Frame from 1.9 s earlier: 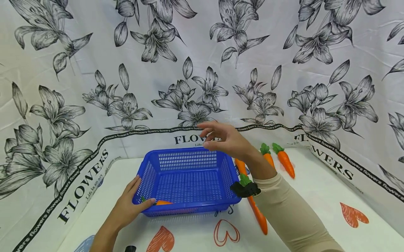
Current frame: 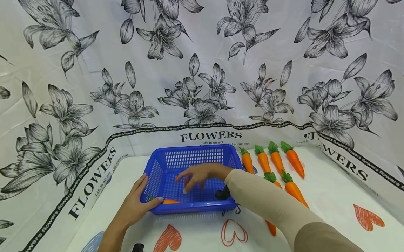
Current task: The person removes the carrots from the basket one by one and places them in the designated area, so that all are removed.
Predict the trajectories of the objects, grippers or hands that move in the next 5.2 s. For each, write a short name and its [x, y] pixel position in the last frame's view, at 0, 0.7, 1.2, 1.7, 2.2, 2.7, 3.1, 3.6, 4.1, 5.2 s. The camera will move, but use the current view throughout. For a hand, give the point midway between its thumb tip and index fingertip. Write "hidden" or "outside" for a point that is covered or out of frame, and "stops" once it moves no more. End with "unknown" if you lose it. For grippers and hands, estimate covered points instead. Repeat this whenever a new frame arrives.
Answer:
orange toy carrot with green leaves: [171, 202] [171, 202] [171, 202] [178, 200] [181, 187] [186, 173] [190, 168] [195, 160] [204, 159] [234, 167]
right hand: [175, 190] [177, 204] [179, 204] [179, 203] [182, 189] [186, 175] [190, 170] [198, 164] [206, 164] [237, 173]

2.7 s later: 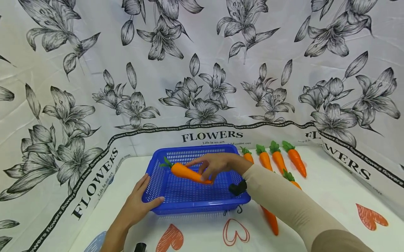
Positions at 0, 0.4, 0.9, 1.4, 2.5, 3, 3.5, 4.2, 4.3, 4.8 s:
orange toy carrot with green leaves: [187, 173] [190, 168] [196, 160] [203, 159] [233, 167] [250, 168] [263, 169] [282, 172] [285, 172] [304, 173]
right hand: [188, 175] [192, 170] [198, 164] [207, 164] [238, 172] [255, 172] [269, 174] [288, 178] [292, 178] [311, 181]

